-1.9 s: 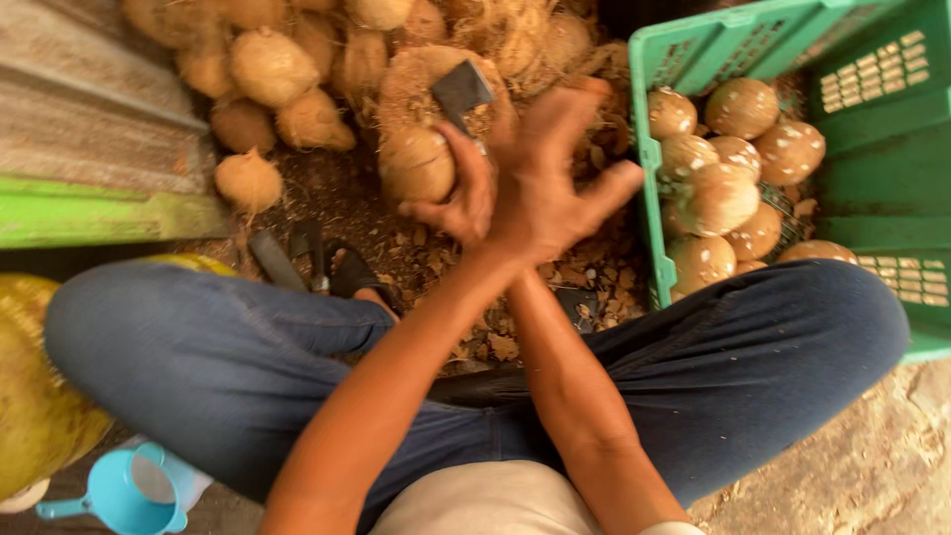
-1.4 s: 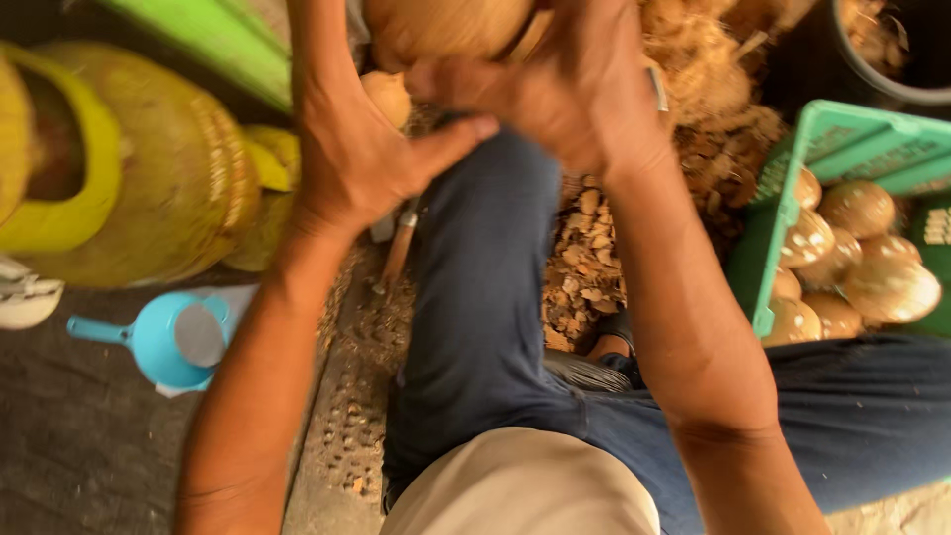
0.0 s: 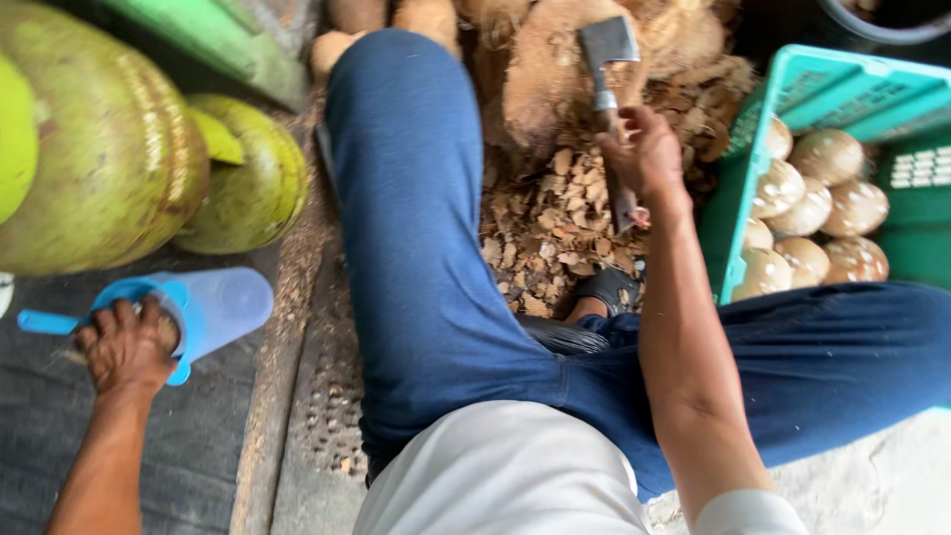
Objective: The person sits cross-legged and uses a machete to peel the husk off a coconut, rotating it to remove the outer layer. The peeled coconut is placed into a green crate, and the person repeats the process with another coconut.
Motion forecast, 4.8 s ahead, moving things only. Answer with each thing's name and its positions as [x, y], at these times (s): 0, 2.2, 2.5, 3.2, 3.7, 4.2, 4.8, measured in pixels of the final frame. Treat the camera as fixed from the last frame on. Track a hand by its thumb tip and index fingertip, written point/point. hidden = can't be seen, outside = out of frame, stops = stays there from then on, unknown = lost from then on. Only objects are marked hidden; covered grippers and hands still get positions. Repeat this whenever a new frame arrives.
cracked brown coconut: [131, 330] hidden hidden [147, 341] stops
machete with wooden handle: [609, 116] [533, 211] [523, 195] [574, 191] [668, 162] [599, 192] [689, 150]
fibrous husked coconut: hidden hidden hidden [496, 50] [556, 121] [548, 119] [547, 119]
right hand: [601, 139]/[623, 117] [509, 221]/[518, 227] [504, 205]/[511, 215] [561, 203]/[566, 203] [638, 178]/[640, 183] [589, 187]/[591, 207] [634, 165]/[628, 183]

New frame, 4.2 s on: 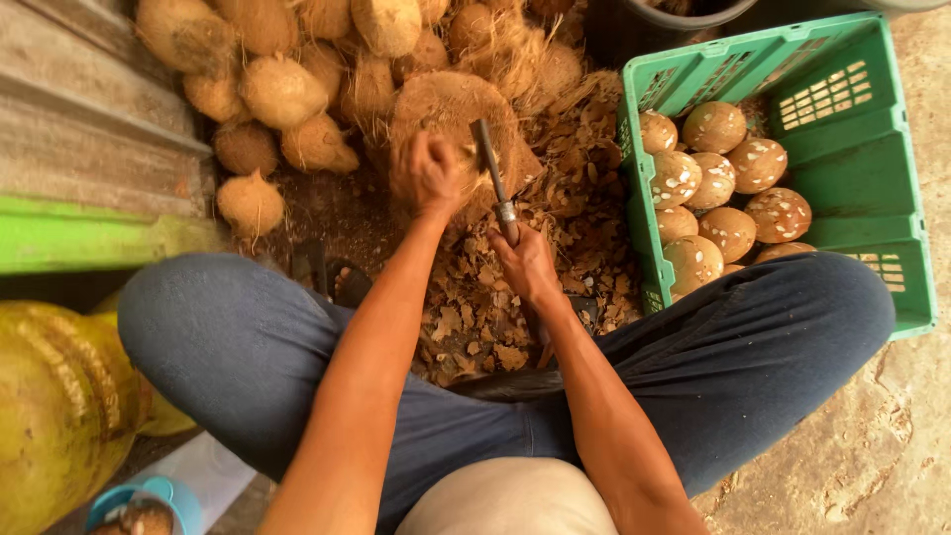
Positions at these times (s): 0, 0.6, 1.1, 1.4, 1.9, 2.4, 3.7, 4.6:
machete with wooden handle: [508, 223] [566, 162] [555, 174] [491, 219] [516, 191] [542, 172] [546, 202] [546, 202]
fibrous husked coconut: [443, 172] [443, 171] [440, 181] [432, 185] [433, 172] [433, 175] [425, 199] [431, 186]
left hand: [432, 136]/[435, 150] [415, 134]/[422, 154] [425, 148]/[422, 159] [429, 150]/[404, 157] [409, 132]/[419, 155] [437, 133]/[416, 151] [449, 153]/[394, 149] [460, 175]/[400, 143]
right hand: [496, 224]/[504, 241] [523, 194]/[524, 212] [513, 204]/[517, 222] [486, 247]/[491, 256] [498, 221]/[501, 232] [523, 188]/[534, 203] [453, 255]/[468, 235] outside/[710, 4]

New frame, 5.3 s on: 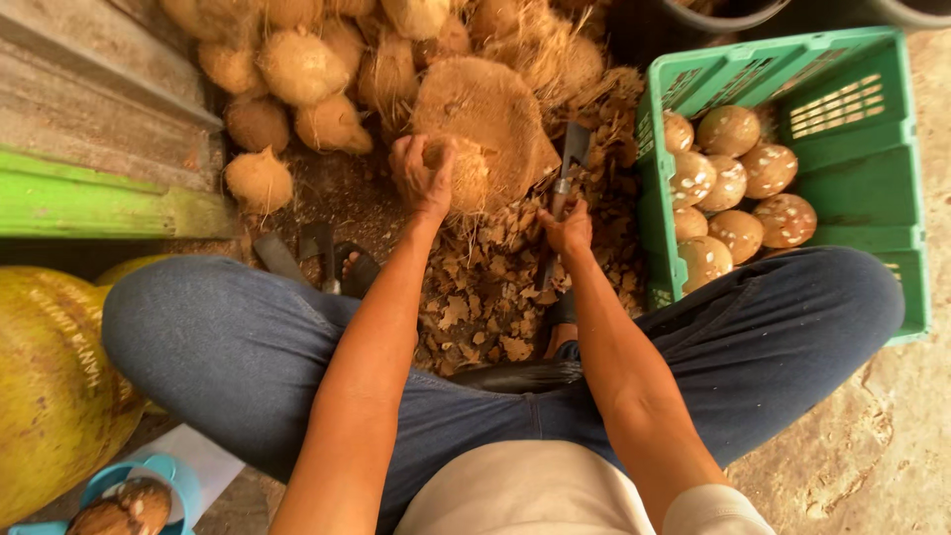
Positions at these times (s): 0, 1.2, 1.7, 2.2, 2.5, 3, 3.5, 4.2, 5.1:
machete with wooden handle: [560, 196] [524, 206] [532, 194] [518, 208] [547, 183] [566, 179] [555, 193] [530, 197] [514, 212]
left hand: [452, 140]/[431, 137] [438, 127]/[449, 142] [440, 130]/[443, 138] [438, 125]/[439, 147] [454, 124]/[451, 151] [437, 118]/[449, 150] [435, 122]/[443, 148] [436, 130]/[443, 152] [461, 136]/[443, 153]
right hand: [536, 210]/[571, 201] [514, 228]/[517, 233] [516, 220]/[526, 231] [511, 231]/[518, 231] [527, 209]/[537, 214] [533, 201]/[540, 223] [519, 210]/[528, 230] [507, 214]/[518, 234] [496, 226]/[511, 242]

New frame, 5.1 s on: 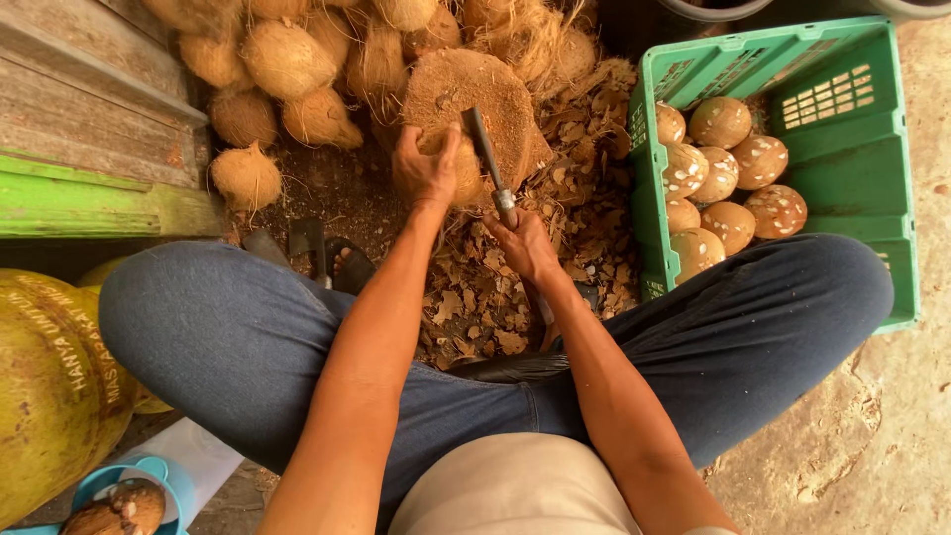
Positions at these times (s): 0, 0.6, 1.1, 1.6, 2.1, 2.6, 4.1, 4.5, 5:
machete with wooden handle: [505, 205] [494, 211] [490, 222] [586, 178] [510, 210] [503, 200] [526, 196] [546, 190] [498, 208]
fibrous husked coconut: [444, 168] [426, 171] [424, 172] [434, 172] stops
left hand: [450, 129]/[432, 147] [435, 136]/[405, 138] [419, 135]/[406, 149] [458, 138]/[399, 134] [436, 132]/[420, 134] [417, 128]/[426, 141] [437, 130]/[437, 150] [429, 131]/[433, 151] [429, 127]/[430, 143]
right hand: [487, 220]/[502, 236] [477, 220]/[491, 241] [481, 239]/[481, 250] [560, 186]/[566, 195] [496, 218]/[505, 221] [487, 207]/[502, 230] [502, 205]/[514, 229] [505, 192]/[516, 223] [487, 211]/[495, 232]

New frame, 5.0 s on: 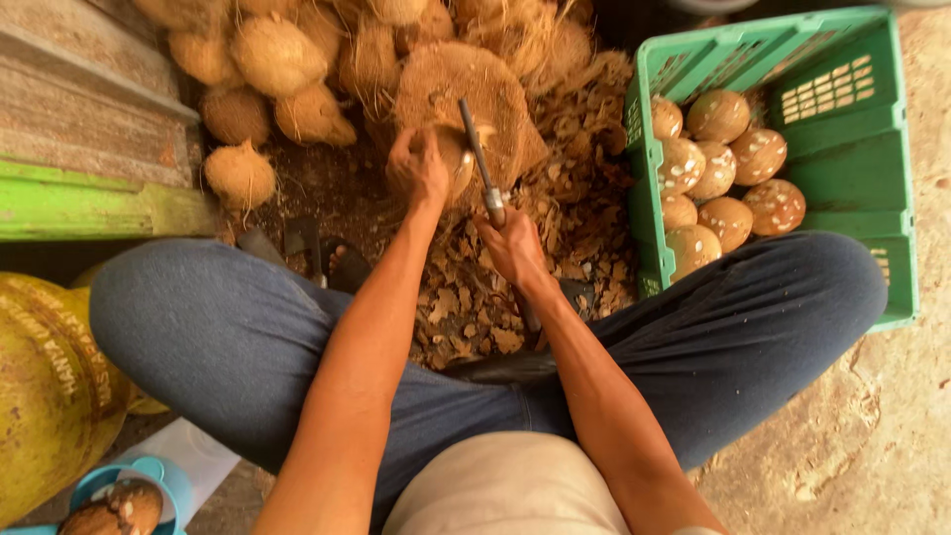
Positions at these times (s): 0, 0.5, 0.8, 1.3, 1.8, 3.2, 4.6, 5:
machete with wooden handle: [493, 204] [498, 204] [500, 206] [506, 206] [502, 204] [507, 199] [530, 187] [533, 184]
left hand: [424, 122]/[426, 138] [451, 131]/[430, 141] [435, 125]/[416, 137] stops
right hand: [483, 206]/[491, 228] [487, 220]/[490, 232] [485, 225]/[499, 239] [489, 216]/[501, 236] [485, 218]/[499, 235] [485, 210]/[496, 233] [502, 207]/[514, 230] [500, 206]/[513, 229]

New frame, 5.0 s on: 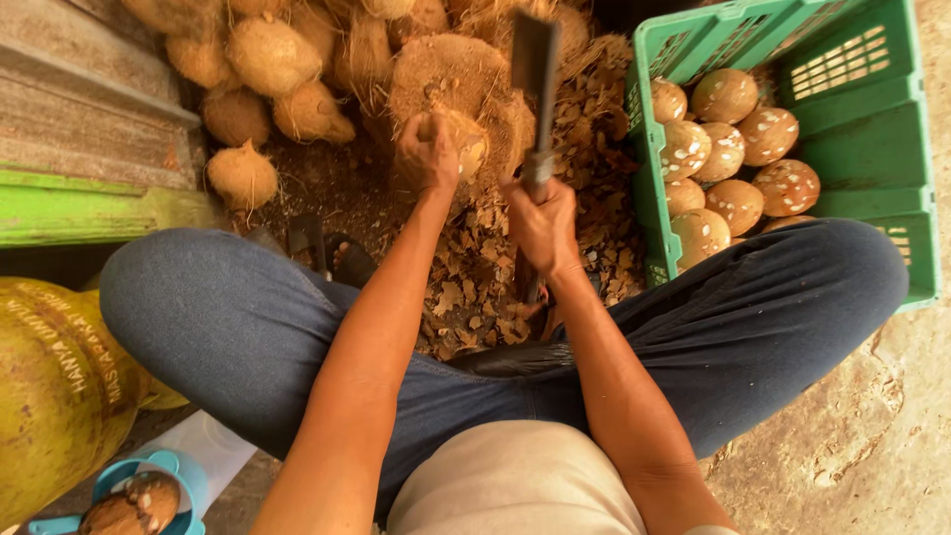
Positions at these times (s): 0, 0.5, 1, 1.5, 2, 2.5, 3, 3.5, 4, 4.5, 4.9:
machete with wooden handle: [536, 169] [523, 186] [510, 188] [500, 203] [500, 191] [513, 179] [519, 185] [537, 168] [510, 192] [521, 188] [515, 181]
left hand: [435, 113]/[437, 133] [445, 121]/[437, 130] [403, 110]/[415, 136] [416, 105]/[424, 133] [418, 106]/[427, 135] [423, 109]/[430, 133] [431, 106]/[438, 113] [423, 98]/[436, 126] [427, 101]/[437, 127] stops
right hand: [503, 193]/[518, 216] [500, 200]/[508, 219] [493, 211]/[506, 225] [482, 213]/[494, 229] [486, 206]/[494, 224] [492, 197]/[505, 217] [498, 205]/[507, 214] [503, 183]/[512, 201] [495, 195]/[502, 217] stops

